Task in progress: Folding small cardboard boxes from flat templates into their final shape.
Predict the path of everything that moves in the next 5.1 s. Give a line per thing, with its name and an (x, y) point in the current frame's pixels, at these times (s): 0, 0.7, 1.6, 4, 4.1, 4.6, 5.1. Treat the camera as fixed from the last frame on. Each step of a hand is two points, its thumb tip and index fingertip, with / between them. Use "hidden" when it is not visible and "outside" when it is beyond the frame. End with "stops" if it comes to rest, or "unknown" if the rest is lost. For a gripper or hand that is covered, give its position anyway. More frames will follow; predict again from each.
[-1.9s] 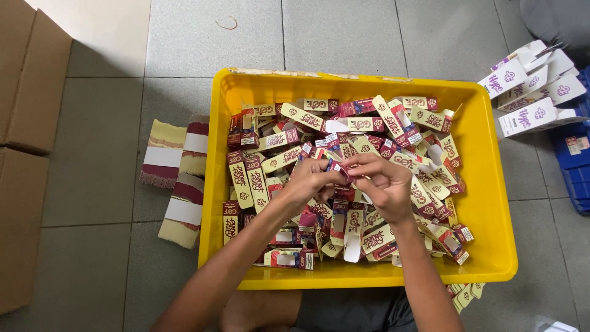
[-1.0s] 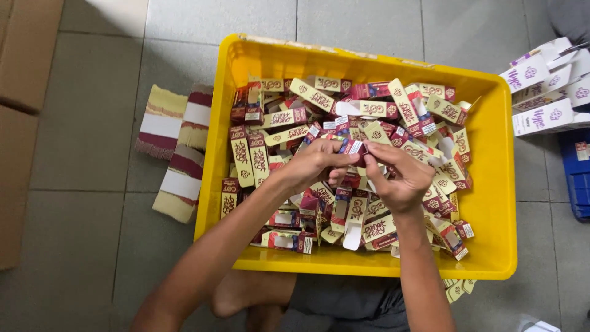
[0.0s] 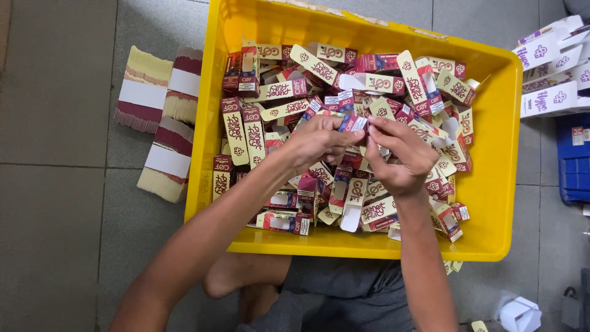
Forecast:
maroon and cream small carton: (353, 125) (356, 117) (368, 119) hidden hidden hidden hidden
maroon and cream small carton: hidden hidden hidden outside outside (386, 91) (360, 79)
left hand: (360, 132)/(350, 140) (364, 124)/(354, 136) (373, 125)/(366, 132) (339, 131)/(350, 130) (345, 132)/(351, 128) (330, 100)/(342, 93) (340, 95)/(337, 81)
right hand: (369, 131)/(368, 134) (362, 131)/(368, 122) (375, 131)/(386, 122) outside outside (396, 87)/(382, 100) (373, 79)/(354, 96)

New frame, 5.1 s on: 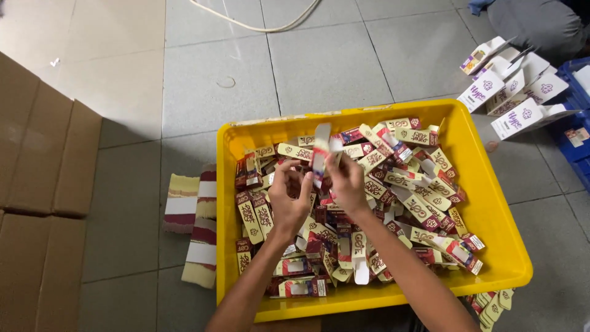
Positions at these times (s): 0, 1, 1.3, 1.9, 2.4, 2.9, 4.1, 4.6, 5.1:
maroon and cream small carton: (322, 157) (326, 183) (304, 169) (311, 173) (313, 174) (312, 175) (310, 177) (305, 178) (303, 178)
left hand: (309, 173)/(304, 163) (334, 199)/(321, 169) (309, 175)/(300, 158) (308, 173)/(313, 173) (309, 173)/(314, 178) (310, 176)/(317, 173) (310, 180)/(312, 178) (313, 184)/(315, 182) (312, 184)/(319, 186)
right hand: (329, 155)/(324, 169) (335, 154)/(315, 175) (315, 177)/(312, 152) (311, 185)/(306, 157) (318, 180)/(306, 165) (321, 177)/(308, 163) (320, 183)/(311, 177) (327, 180)/(323, 174) (319, 183)/(320, 174)

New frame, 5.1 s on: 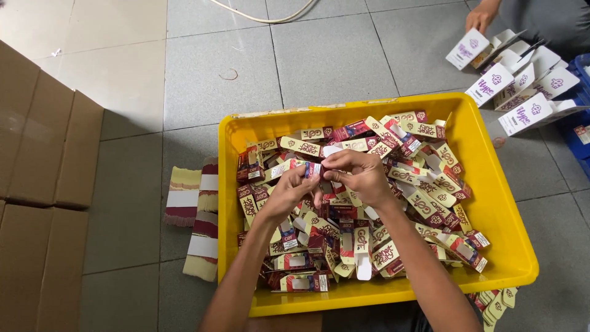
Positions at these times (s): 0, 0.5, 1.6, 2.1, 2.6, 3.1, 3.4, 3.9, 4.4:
left hand: (317, 176)/(324, 178) (317, 176)/(322, 177) (310, 167)/(312, 179) (311, 165)/(310, 181) (308, 164)/(309, 178) (307, 163)/(308, 176) (309, 166)/(310, 174) stops

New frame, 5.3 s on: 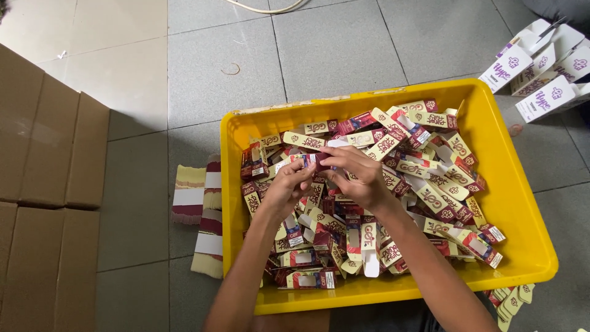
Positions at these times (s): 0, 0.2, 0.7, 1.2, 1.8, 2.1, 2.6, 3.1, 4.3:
maroon and cream small carton: (303, 162) (303, 163) (302, 162) (304, 162) (303, 162) (306, 161) (304, 161) (302, 160) (343, 162)
left hand: (312, 165)/(314, 169) (312, 165)/(313, 170) (312, 164)/(311, 170) (315, 163)/(313, 172) (312, 161)/(309, 171) (313, 162)/(312, 170) (313, 160)/(314, 165) (314, 158)/(314, 167) (331, 169)/(338, 160)
right hand: (323, 170)/(319, 163) (324, 168)/(320, 161) (324, 168)/(320, 158) (326, 166)/(321, 165) (324, 164)/(318, 161) (322, 165)/(320, 161) (324, 164)/(319, 159) (326, 159)/(320, 156) (357, 167)/(359, 156)

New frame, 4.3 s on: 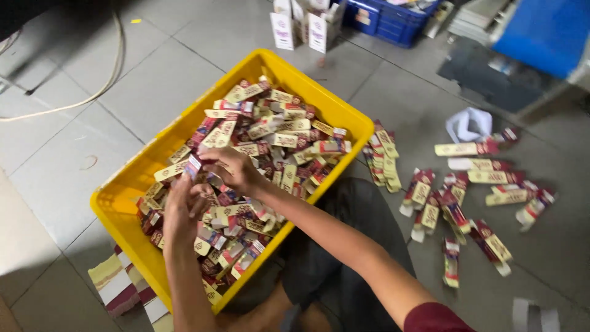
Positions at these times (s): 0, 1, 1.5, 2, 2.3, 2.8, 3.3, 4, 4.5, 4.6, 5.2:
maroon and cream small carton: hidden (442, 202) (377, 156) (159, 188) (161, 197) (166, 193) (173, 191) (175, 196) (164, 197) (160, 197) (163, 202)
left hand: (183, 178)/(190, 169) outside (221, 247)/(205, 227) (169, 193)/(152, 191) (173, 196)/(149, 191) (180, 198)/(161, 188) (178, 200)/(168, 191) (180, 203)/(171, 197) (172, 204)/(150, 200) (172, 202)/(148, 202) (171, 206)/(172, 214)
right hand: (204, 163)/(198, 155) (431, 220)/(443, 218) (364, 175)/(382, 157) (162, 202)/(144, 173) (168, 197)/(159, 185) (167, 186)/(155, 180) (176, 189)/(165, 182) (180, 190)/(170, 187) (171, 194)/(167, 190) (170, 193)/(165, 188) (177, 195)/(168, 192)

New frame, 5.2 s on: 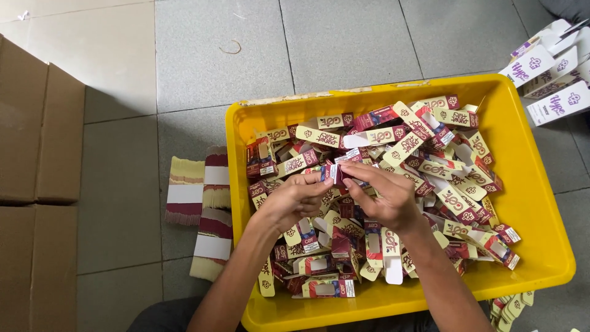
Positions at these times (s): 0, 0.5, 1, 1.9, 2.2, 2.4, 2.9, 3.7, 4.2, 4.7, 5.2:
maroon and cream small carton: (327, 174) (326, 174) (322, 170) (323, 173) (326, 174) (330, 170) (330, 177) (342, 167) (394, 193) hidden hidden
maroon and cream small carton: outside outside outside outside outside outside outside outside outside outside (443, 273)
left hand: (328, 182)/(323, 190) (330, 182)/(322, 190) (325, 178)/(319, 185) (328, 180)/(325, 185) (330, 181)/(331, 185) (333, 177)/(339, 177) (333, 183)/(337, 187) (344, 187)/(341, 167) (382, 209)/(394, 178) (382, 254)/(425, 209) (402, 254)/(412, 209)
right hand: (350, 182)/(344, 172) (347, 179)/(343, 175) (340, 181)/(336, 170) (340, 179)/(341, 172) (341, 180)/(339, 176) (346, 178)/(349, 167) (347, 182)/(345, 178) (354, 171)/(360, 165) (561, 320)/(568, 316) outside (427, 269)/(432, 264)

